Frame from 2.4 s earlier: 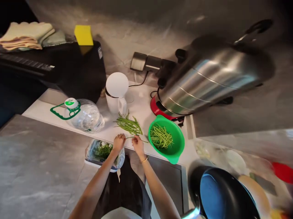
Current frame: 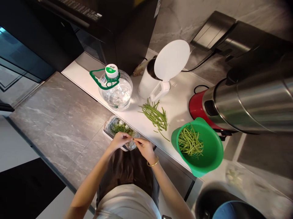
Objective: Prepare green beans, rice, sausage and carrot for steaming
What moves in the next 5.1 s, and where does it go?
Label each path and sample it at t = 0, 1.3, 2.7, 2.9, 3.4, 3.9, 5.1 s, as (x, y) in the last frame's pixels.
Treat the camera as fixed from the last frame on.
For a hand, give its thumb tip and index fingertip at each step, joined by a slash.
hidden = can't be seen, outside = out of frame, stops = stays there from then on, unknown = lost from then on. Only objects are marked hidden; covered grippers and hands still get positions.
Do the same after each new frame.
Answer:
single green bean: (133, 139) (145, 131) (141, 135) (140, 134) (138, 135) (150, 132) (140, 137)
left hand: (134, 139)/(133, 140) (119, 136)/(121, 135) (141, 135)/(139, 136) (141, 136)/(139, 137) (140, 136)/(139, 138) (129, 134)/(127, 136) (142, 140)/(140, 140)
right hand: (135, 141)/(132, 140) (151, 131)/(152, 128) (141, 137)/(139, 132) (141, 137)/(139, 132) (140, 138)/(137, 133) (158, 130)/(157, 128) (144, 142)/(138, 137)

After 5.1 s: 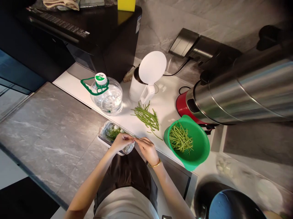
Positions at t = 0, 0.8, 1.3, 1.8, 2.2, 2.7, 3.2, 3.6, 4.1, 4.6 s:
green plastic colander: (187, 142) (187, 142) (188, 144) (189, 143) (172, 118) (165, 115) (164, 107) (157, 103) (149, 98) (149, 98)
black frying pan: (237, 206) (237, 206) (237, 206) (237, 206) (237, 206) (237, 206) (237, 206) (237, 206) (237, 206) outside
single green bean: (134, 139) (152, 134) hidden hidden hidden hidden hidden hidden hidden hidden
loose pile of green beans: (146, 116) (146, 116) (146, 116) (148, 119) (142, 119) (143, 117) (141, 118) (137, 121) (137, 123) (137, 123)
left hand: (136, 141)/(135, 142) (113, 138)/(114, 140) (151, 142)/(152, 137) (161, 124)/(160, 117) (147, 120)/(148, 117) (166, 117)/(167, 107) (152, 123)/(152, 116) (144, 122)/(146, 117) (160, 124)/(160, 114) (164, 182)/(169, 175)
right hand: (139, 143)/(133, 139) (162, 134)/(162, 131) (193, 160)/(192, 157) (196, 161)/(195, 158) (183, 132)/(183, 130) (177, 127)/(177, 125) (173, 118)/(174, 116) (170, 118)/(169, 118) (192, 145)/(193, 142) outside

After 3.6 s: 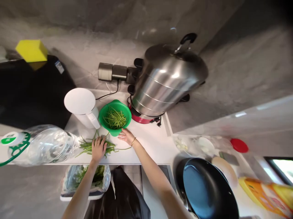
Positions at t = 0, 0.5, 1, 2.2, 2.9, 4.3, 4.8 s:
green plastic colander: (115, 117) (110, 122) stops
black frying pan: (210, 189) (210, 189) (216, 203) hidden hidden hidden hidden
left hand: (105, 144)/(106, 137) (117, 139)/(114, 130) (140, 195)/(142, 182) unknown
right hand: (122, 129)/(123, 129) (146, 142)/(147, 139) (181, 217)/outside outside unknown

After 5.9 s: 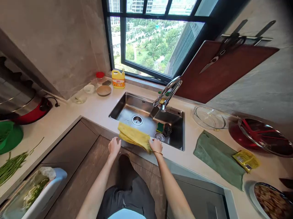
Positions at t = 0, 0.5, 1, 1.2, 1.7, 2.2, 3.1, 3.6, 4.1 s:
clear dish with garlic: (79, 99) (79, 99) (79, 99) (79, 99) (79, 99) (84, 97) (86, 98) (95, 91) (107, 85)
tan round plate: (104, 91) (104, 91) (104, 91) (104, 91) (104, 91) (102, 88) (99, 80) stops
left hand: (120, 141)/(119, 139) (121, 137)/(120, 139) (136, 123)/(135, 124) (135, 120)/(136, 120) (85, 107)/(84, 107) (80, 97)/(75, 97) (82, 96)/(78, 95) (87, 95)/(85, 95) (87, 101)/(87, 101)
right hand: (150, 141)/(152, 141) (157, 145)/(159, 148) (161, 136)/(160, 139) (158, 135)/(160, 137) (112, 107)/(113, 109) unknown

